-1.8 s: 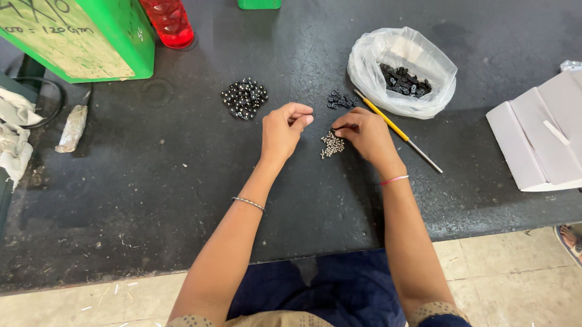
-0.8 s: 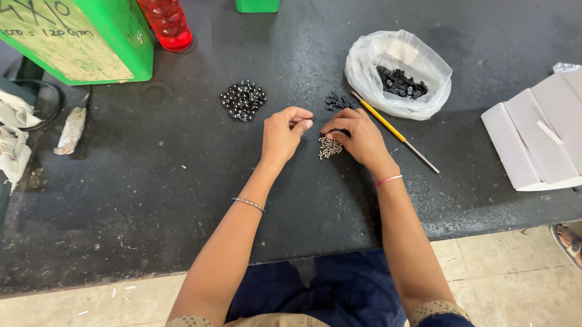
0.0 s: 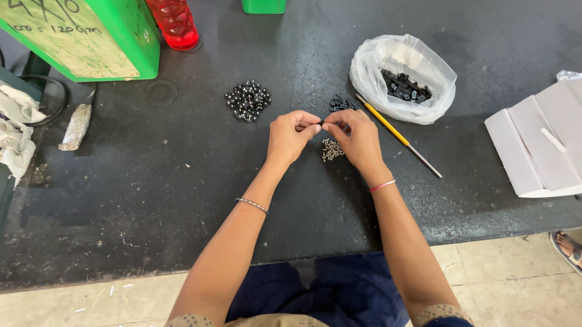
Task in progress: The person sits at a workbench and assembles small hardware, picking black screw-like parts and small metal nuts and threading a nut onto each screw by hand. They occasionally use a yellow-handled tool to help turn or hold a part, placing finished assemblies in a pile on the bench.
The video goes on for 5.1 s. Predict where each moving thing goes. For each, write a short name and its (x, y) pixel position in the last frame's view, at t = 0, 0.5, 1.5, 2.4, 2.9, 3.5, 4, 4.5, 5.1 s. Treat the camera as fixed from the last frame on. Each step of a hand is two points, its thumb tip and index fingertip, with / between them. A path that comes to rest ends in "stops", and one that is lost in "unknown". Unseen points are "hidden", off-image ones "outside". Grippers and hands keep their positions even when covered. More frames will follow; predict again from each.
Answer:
small black plastic piece: (321, 123) (325, 123) (327, 117) (307, 110) (325, 118) (326, 122) (285, 101) hidden hidden
left hand: (317, 127)/(317, 119) (322, 128)/(322, 122) (323, 121)/(323, 114) (307, 115)/(307, 110) (323, 122)/(320, 119) (323, 127)/(321, 123) (280, 104)/(277, 98) (265, 92)/(260, 89) (304, 114)/(301, 107)
right hand: (324, 128)/(329, 122) (330, 127)/(330, 120) (331, 125)/(333, 114) (324, 159)/(320, 154) (331, 120)/(332, 117) (330, 126)/(328, 118) (350, 111)/(350, 99) (347, 112)/(344, 107) (332, 124)/(333, 117)

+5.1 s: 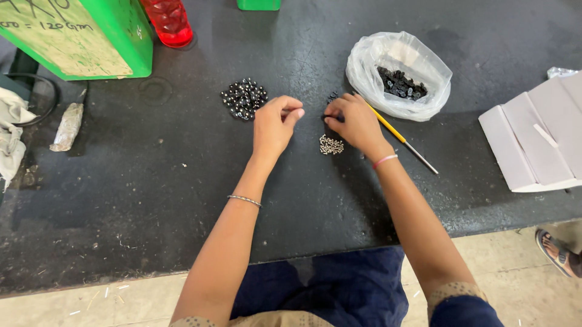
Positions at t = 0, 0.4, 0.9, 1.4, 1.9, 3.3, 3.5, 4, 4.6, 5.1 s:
small black plastic piece: (324, 117) (320, 121) (304, 108) (302, 108) (306, 114) (316, 117) (317, 119) (322, 125) (298, 103) (312, 111)
left hand: (301, 111)/(297, 104) (316, 124)/(314, 119) (302, 108)/(299, 106) (301, 111)/(297, 107) (306, 119)/(304, 114) (313, 122)/(313, 117) (314, 123)/(313, 118) (317, 128)/(319, 124) (300, 106)/(299, 102) (311, 117)/(312, 109)
right hand: (328, 121)/(330, 114) (326, 125)/(325, 119) (308, 133)/(302, 110) (320, 118)/(325, 115) (344, 114)/(344, 109) (321, 122)/(323, 119) (320, 123)/(323, 120) (325, 127)/(326, 122) (340, 117)/(342, 112) (331, 124)/(334, 120)

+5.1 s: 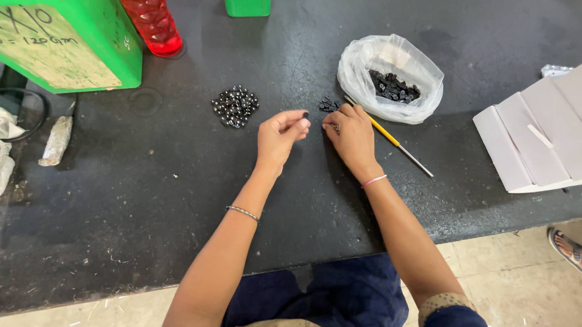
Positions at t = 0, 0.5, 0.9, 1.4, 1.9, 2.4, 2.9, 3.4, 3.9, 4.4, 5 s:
small black plastic piece: (306, 115) (312, 120) (314, 123) (316, 126) (290, 109) hidden hidden hidden hidden hidden hidden
small black plastic piece: hidden hidden hidden hidden hidden hidden (318, 119) (307, 119) stops
left hand: (305, 122)/(306, 113) (309, 124)/(308, 121) (311, 127)/(310, 124) (312, 129)/(311, 124) (285, 113)/(284, 107) (243, 102)/(242, 99) (309, 124)/(306, 110) (304, 120)/(300, 116) (302, 121)/(299, 118) (299, 122)/(295, 118) (304, 125)/(303, 121)
right hand: (326, 128)/(328, 124) (322, 122)/(321, 117) (319, 127)/(320, 122) (320, 130)/(319, 122) (329, 120)/(330, 104) (347, 113)/(341, 102) (329, 122)/(323, 115) (337, 130)/(341, 121) (331, 124)/(328, 119) (335, 143)/(330, 138) (329, 131)/(329, 128)

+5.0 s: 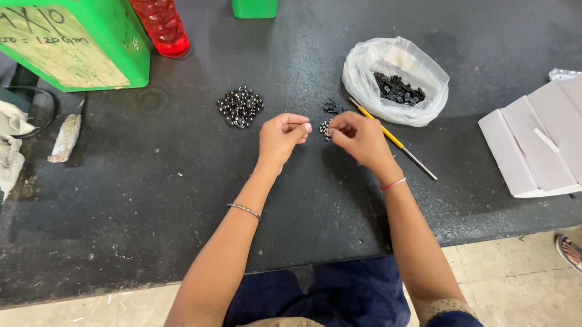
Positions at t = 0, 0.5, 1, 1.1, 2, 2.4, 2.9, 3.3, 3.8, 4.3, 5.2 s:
small black plastic piece: (309, 122) (318, 126) (321, 127) (322, 127) (302, 112) (306, 116) (317, 122) (318, 124) (320, 127) (322, 127) (325, 129)
left hand: (309, 126)/(308, 122) (315, 129)/(314, 124) (316, 130)/(317, 127) (316, 131)/(317, 127) (304, 118)/(306, 111) (306, 121)/(306, 118) (318, 126)/(314, 124) (320, 128)/(314, 127) (319, 130)/(314, 129) (320, 129)/(315, 127) (325, 132)/(321, 131)
right hand: (334, 133)/(334, 130) (325, 130)/(325, 124) (327, 131)/(324, 123) (327, 131)/(324, 123) (339, 144)/(340, 137) (336, 125)/(337, 123) (326, 123)/(324, 119) (324, 125)/(323, 122) (325, 129)/(322, 122) (329, 127)/(324, 120) (328, 127)/(331, 127)

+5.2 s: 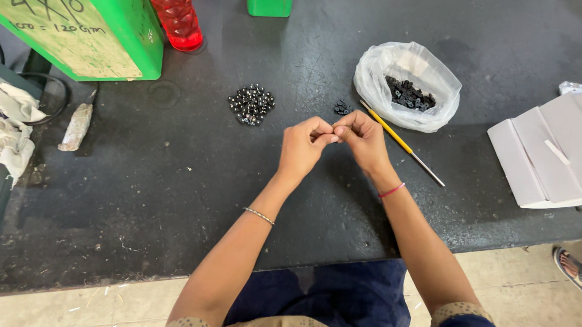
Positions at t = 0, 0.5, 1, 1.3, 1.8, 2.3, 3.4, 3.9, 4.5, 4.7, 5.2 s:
yellow-handled screwdriver: (402, 144) (402, 144) (402, 144) (398, 143) (379, 129) (369, 131) (373, 128) (368, 135) (367, 131) (365, 133) (358, 131)
small black plastic piece: (334, 131) (333, 128) (325, 123) (316, 118) (303, 110) (302, 114) (305, 120) (308, 123) (308, 121) (306, 119) (315, 126)
left hand: (334, 134)/(329, 133) (333, 135)/(329, 133) (326, 127)/(321, 126) (316, 123)/(310, 119) (304, 116)/(304, 106) (303, 118)/(303, 110) (307, 124)/(308, 116) (309, 127)/(310, 119) (310, 126)/(311, 118) (308, 123)/(309, 115) (313, 127)/(315, 119)
right hand: (336, 128)/(339, 128) (336, 129)/(340, 130) (357, 115)/(357, 114) (378, 128)/(383, 124) (352, 113)/(352, 104) (333, 127)/(333, 117) (340, 129)/(337, 120) (342, 133)/(342, 128) (344, 125)/(341, 123) (334, 135)/(345, 122) (334, 129)/(341, 124)

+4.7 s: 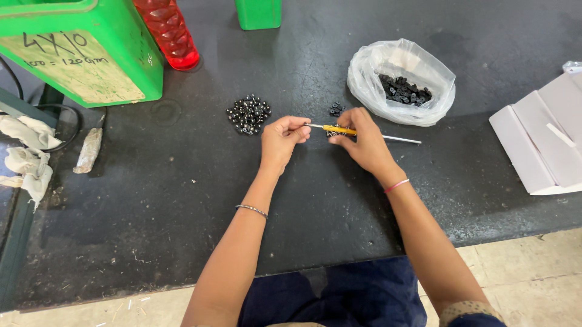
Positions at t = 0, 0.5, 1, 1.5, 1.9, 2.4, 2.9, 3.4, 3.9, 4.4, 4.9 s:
yellow-handled screwdriver: (364, 134) (357, 132) (360, 129) (364, 129) (366, 132) (367, 130) (365, 130) (363, 131) (395, 128) (400, 127) (400, 127)
small black plastic piece: (306, 124) (316, 131) (299, 117) (302, 120) (304, 123) (306, 125) (306, 123) (308, 123) hidden hidden hidden
small black plastic piece: hidden hidden hidden hidden hidden hidden hidden hidden hidden (359, 111) (328, 133)
left hand: (308, 129)/(308, 120) (314, 132)/(315, 124) (295, 118)/(300, 113) (300, 121)/(303, 115) (304, 124)/(306, 118) (307, 128)/(309, 122) (307, 127)/(309, 119) (310, 125)/(311, 118) (249, 111)/(247, 105) (273, 109)/(270, 103) (324, 136)/(323, 128)
right hand: (334, 138)/(344, 124) (334, 132)/(340, 126) (335, 129)/(333, 116) (336, 132)/(334, 119) (342, 130)/(334, 122) (343, 128)/(339, 127) (345, 126)/(342, 124) (343, 129)/(342, 124) (377, 118)/(375, 107) (362, 113)/(362, 110) (338, 130)/(337, 125)

